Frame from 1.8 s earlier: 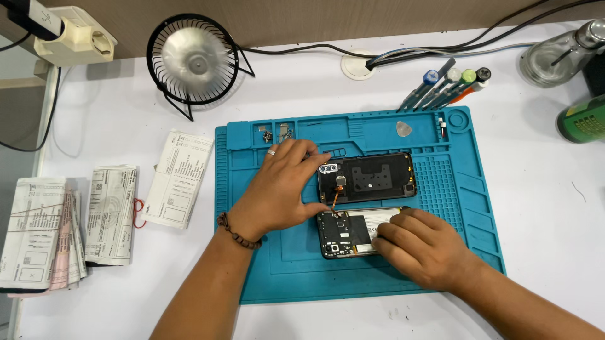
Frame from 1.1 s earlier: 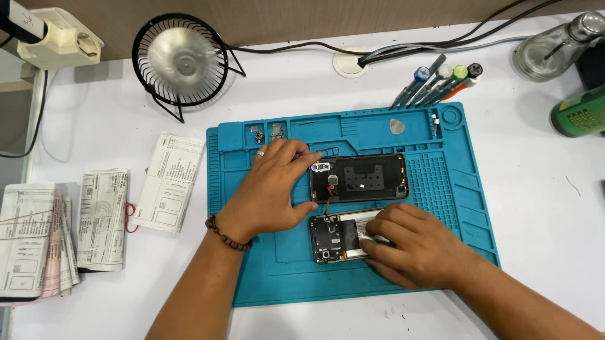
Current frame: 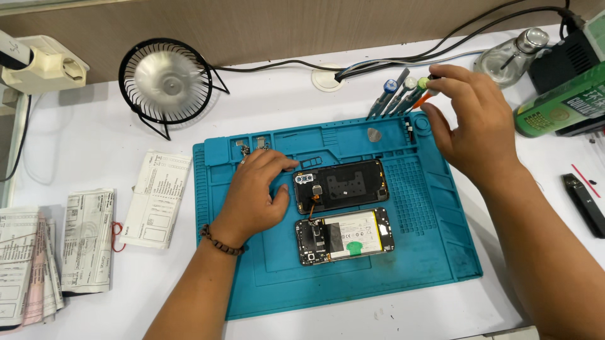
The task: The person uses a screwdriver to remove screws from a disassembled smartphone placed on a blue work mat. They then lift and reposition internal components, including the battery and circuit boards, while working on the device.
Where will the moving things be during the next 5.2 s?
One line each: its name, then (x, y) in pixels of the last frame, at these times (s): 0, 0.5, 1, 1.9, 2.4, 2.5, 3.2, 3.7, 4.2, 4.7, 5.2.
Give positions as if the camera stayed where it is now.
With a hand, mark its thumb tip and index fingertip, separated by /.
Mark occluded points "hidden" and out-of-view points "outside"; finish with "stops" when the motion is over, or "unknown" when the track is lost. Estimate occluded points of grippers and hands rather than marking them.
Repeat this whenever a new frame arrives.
gray precision screwdriver with black cap: (421, 93) (414, 104) (427, 157) (329, 207) (328, 203) (327, 203) (321, 213) (316, 211) (319, 212) (322, 213) (322, 208)
left hand: (285, 188)/(299, 166) (284, 189)/(299, 166) (286, 188)/(299, 167) (296, 220)/(299, 174) (299, 222)/(301, 176) (299, 222)/(301, 176) (300, 222)/(302, 177) (303, 225)/(303, 177) (303, 220)/(301, 177) (302, 215)/(302, 177) (301, 212)/(303, 181)
right hand: (424, 101)/(431, 85) (419, 95)/(425, 90) (433, 142)/(439, 136) (327, 210)/(316, 194) (327, 208)/(317, 190) (328, 208)/(318, 190) (319, 215)/(319, 213) (320, 221)/(312, 205) (318, 222)/(313, 208) (305, 227)/(329, 208) (313, 214)/(326, 202)

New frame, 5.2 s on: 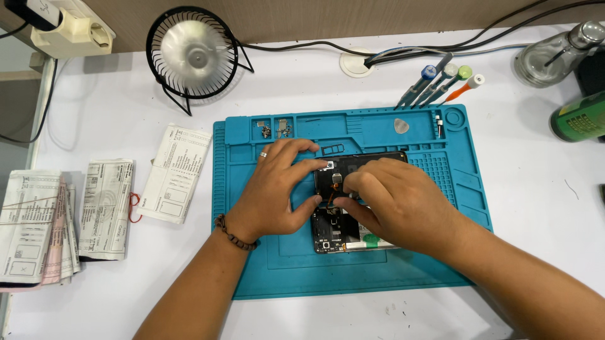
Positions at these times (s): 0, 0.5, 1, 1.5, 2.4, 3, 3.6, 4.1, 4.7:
gray precision screwdriver with black cap: (346, 195) (360, 187) (380, 175) (380, 171) (352, 191) (351, 190) (327, 196) (314, 190) (311, 195)
left hand: (321, 199)/(326, 166) (333, 203)/(337, 185) (340, 187)/(336, 187) (347, 189)/(346, 185) (325, 175)/(328, 165) (325, 175)/(328, 166) (325, 173)/(327, 167) (323, 179)/(325, 168) (322, 180)/(325, 169)
right hand: (336, 201)/(351, 190) (350, 189)/(367, 183) (361, 178)/(380, 168) (364, 171)/(385, 162) (342, 192)/(355, 184) (342, 191)/(350, 182) (328, 205)/(326, 187) (320, 198)/(313, 184) (316, 202)/(309, 187)

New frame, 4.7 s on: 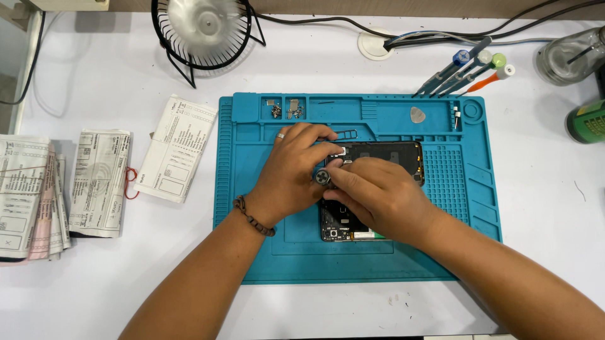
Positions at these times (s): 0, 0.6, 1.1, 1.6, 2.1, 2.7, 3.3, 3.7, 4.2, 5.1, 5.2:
gray precision screwdriver with black cap: (325, 180) (352, 160) (377, 154) (390, 178) (363, 192) (367, 201) (357, 204) (355, 214) hidden hidden hidden
left hand: (334, 166)/(339, 154) (337, 162)/(339, 154) (357, 177)/(356, 170) (358, 173)/(357, 168) (331, 150)/(335, 144) (333, 154)/(336, 149) (335, 156)/(337, 148) (334, 156)/(337, 147) (338, 150)/(339, 146) (325, 155)/(327, 149) (325, 156)/(327, 150)
right hand: (330, 188)/(324, 172) (352, 169)/(350, 155) (363, 157)/(369, 148) (370, 171)/(370, 164) (356, 203)/(351, 172) (355, 207)/(368, 191) (347, 210)/(372, 209) (363, 213)/(378, 220) (342, 227)/(374, 227) (346, 220)/(380, 224) (352, 214)/(370, 218)

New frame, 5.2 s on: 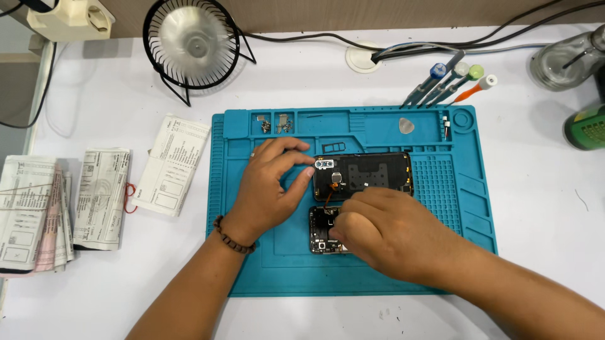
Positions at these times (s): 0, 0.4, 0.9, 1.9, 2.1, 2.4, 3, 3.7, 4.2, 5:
gray precision screwdriver with black cap: hidden (347, 225) (344, 225) (346, 221) (344, 221) (348, 223) (349, 223) (345, 220) (345, 220) (371, 187)
left hand: (310, 170)/(313, 164) (310, 170)/(313, 163) (315, 176)/(316, 158) (305, 178)/(319, 156) (307, 177)/(319, 157) (307, 177)/(319, 157) (308, 179)/(318, 157) (308, 180)/(318, 156) (310, 180)/(319, 158) (346, 202)/(346, 196)
right hand: (332, 228)/(348, 232) (333, 260)/(353, 223) (355, 229)/(358, 230) (338, 228)/(358, 224) (348, 228)/(354, 224) (332, 242)/(356, 218) (333, 240)/(359, 221) (339, 226)/(359, 222) (339, 226)/(360, 222) (367, 195)/(385, 179)

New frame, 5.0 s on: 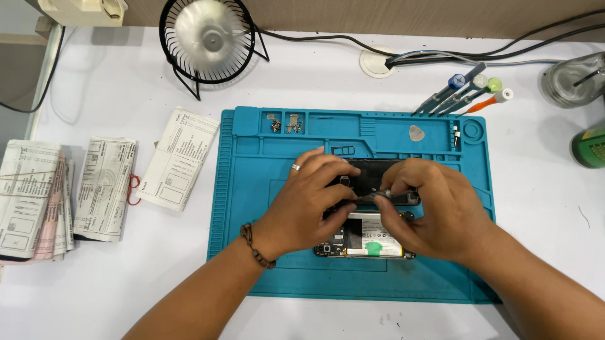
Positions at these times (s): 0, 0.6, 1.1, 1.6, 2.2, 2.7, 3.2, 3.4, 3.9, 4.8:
gray precision screwdriver with black cap: (384, 194) (385, 204) (366, 204) (364, 201) (372, 192) (364, 187) (362, 186) (354, 177) (366, 167) (339, 203)
left hand: (354, 207)/(355, 200) (351, 195)/(355, 185) (322, 176)/(329, 170) (319, 196)/(328, 171) (328, 215)/(337, 170) (329, 215)/(337, 172) (329, 215)/(337, 172) (328, 214)/(336, 172) (325, 209)/(336, 163) (316, 216)/(336, 165)
right hand: (378, 201)/(398, 186) (379, 210)/(401, 201) (359, 211)/(375, 199) (360, 206)/(373, 188) (366, 197)/(379, 175) (356, 197)/(368, 168) (356, 195)/(362, 163) (351, 189)/(353, 135) (362, 174)/(377, 124) (329, 214)/(339, 193)

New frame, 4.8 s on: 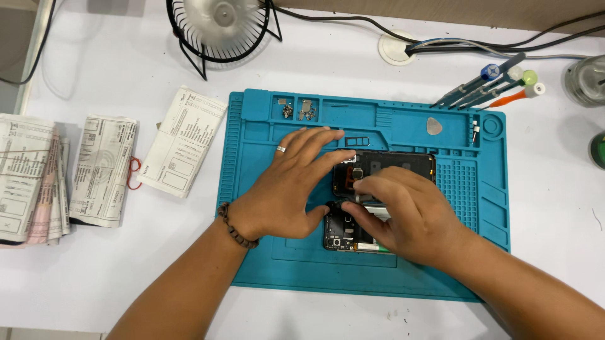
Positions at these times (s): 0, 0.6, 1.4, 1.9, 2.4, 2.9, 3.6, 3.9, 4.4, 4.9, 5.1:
gray precision screwdriver with black cap: (357, 197) (356, 202) (351, 202) (350, 198) (340, 201) (352, 200) stops
left hand: (329, 209)/(353, 156) (318, 189)/(351, 155) (335, 176)/(342, 159) (322, 201)/(348, 160) (326, 213)/(348, 159) (326, 212)/(348, 158) (328, 211)/(348, 155) stops
right hand: (345, 208)/(359, 187) (345, 207)/(360, 198) (337, 206)/(351, 195) (339, 203)/(354, 194) (343, 208)/(345, 204) (336, 212)/(363, 197) (338, 216)/(361, 193) (344, 206)/(358, 195) (340, 212)/(367, 195) (352, 210)/(359, 195) (341, 209)/(364, 200)

